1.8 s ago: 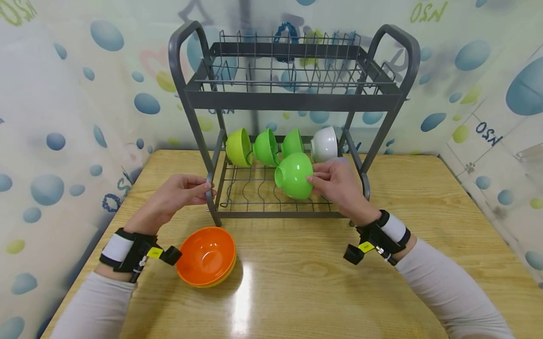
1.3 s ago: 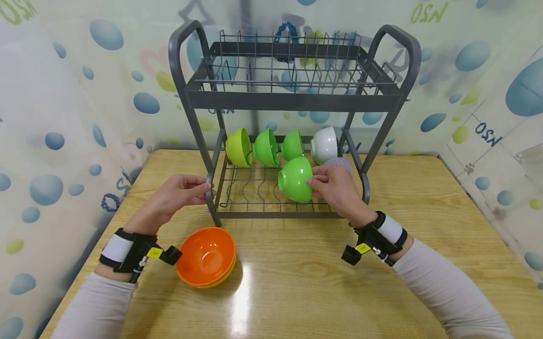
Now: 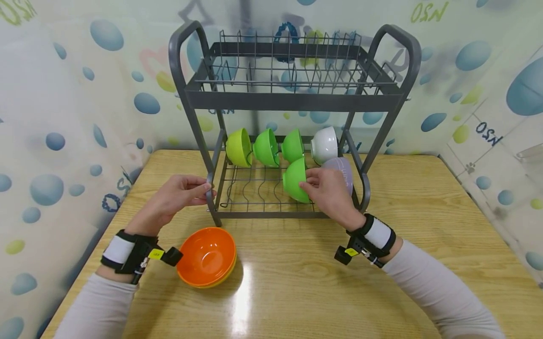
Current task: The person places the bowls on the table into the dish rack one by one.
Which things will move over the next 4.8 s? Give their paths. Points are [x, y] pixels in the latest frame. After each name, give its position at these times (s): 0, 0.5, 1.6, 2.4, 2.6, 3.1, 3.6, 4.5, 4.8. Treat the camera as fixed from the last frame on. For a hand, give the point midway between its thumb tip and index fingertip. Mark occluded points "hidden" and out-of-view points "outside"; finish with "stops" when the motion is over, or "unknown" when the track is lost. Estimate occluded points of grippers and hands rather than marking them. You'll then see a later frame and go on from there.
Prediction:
left hand: [206, 187] [206, 187] [207, 187] [206, 188] [202, 191] [195, 226] [196, 242] [193, 235] [192, 234]
right hand: [295, 179] [296, 180] [354, 171] [362, 180] [362, 180] unknown

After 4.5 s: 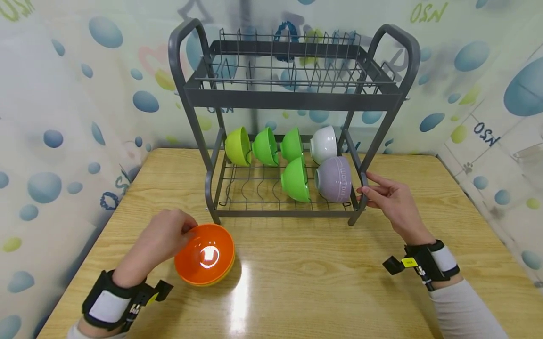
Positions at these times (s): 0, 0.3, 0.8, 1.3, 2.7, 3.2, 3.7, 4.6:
orange plastic bowl: [204, 253] [204, 252] [213, 239] [224, 239] [247, 245] [249, 243] [256, 212] [253, 163]
left hand: [192, 233] [191, 232] [198, 222] [210, 221] [231, 227] [231, 225] [196, 185] [206, 181]

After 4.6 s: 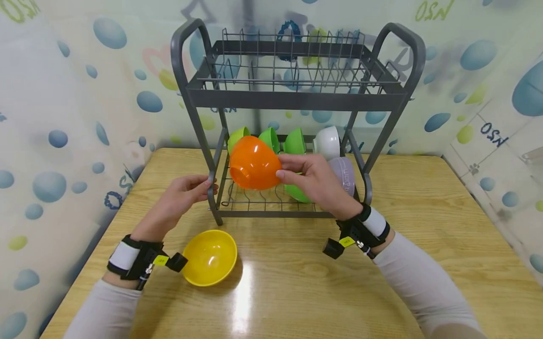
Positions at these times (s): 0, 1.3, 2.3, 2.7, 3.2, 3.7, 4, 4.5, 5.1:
orange plastic bowl: [255, 163] [266, 176] [268, 180] stops
right hand: [269, 166] [273, 169] [270, 174] [267, 174] [264, 176] [260, 177] [259, 178] [259, 177] [266, 172]

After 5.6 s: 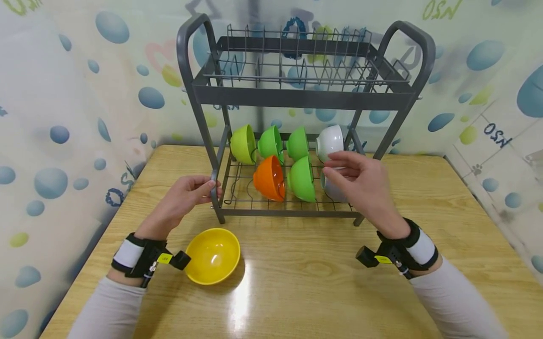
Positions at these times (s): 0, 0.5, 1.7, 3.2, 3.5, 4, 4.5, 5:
yellow plastic bowl: [212, 256] [212, 256] [212, 256] [212, 256] [217, 254] [225, 245] [234, 243] [239, 244]
left hand: [213, 185] [213, 184] [208, 187] [205, 244] [206, 240] [210, 231] [220, 230] [225, 232]
right hand: [322, 164] [379, 171] [366, 189] [366, 189] [366, 190] [367, 190] [369, 188] [344, 200]

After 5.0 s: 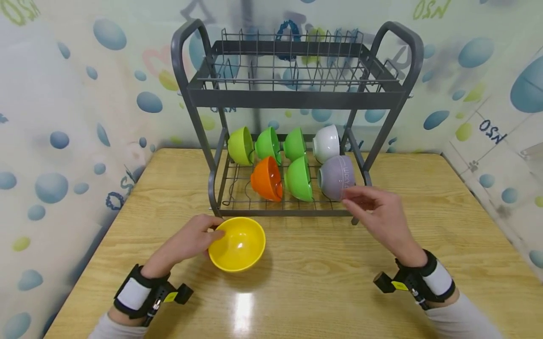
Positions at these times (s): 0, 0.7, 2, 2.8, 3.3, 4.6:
yellow plastic bowl: [237, 244] [240, 246] [235, 230] [228, 183] [230, 168] [235, 175]
left hand: [223, 232] [228, 233] [196, 185] [196, 121] [198, 126] [199, 126]
right hand: [339, 198] [256, 263] [252, 241] [245, 189] [242, 170] [243, 169]

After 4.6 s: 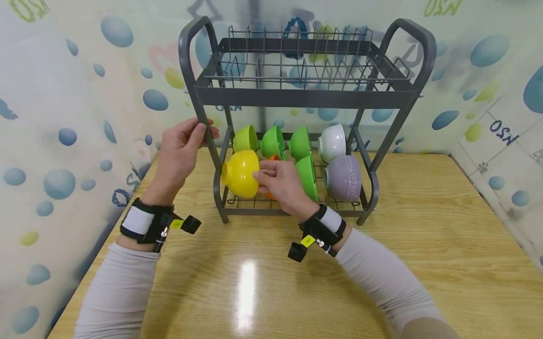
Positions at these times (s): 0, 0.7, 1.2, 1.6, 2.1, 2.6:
right hand: [248, 168] [243, 175] [238, 176] [234, 177] stops

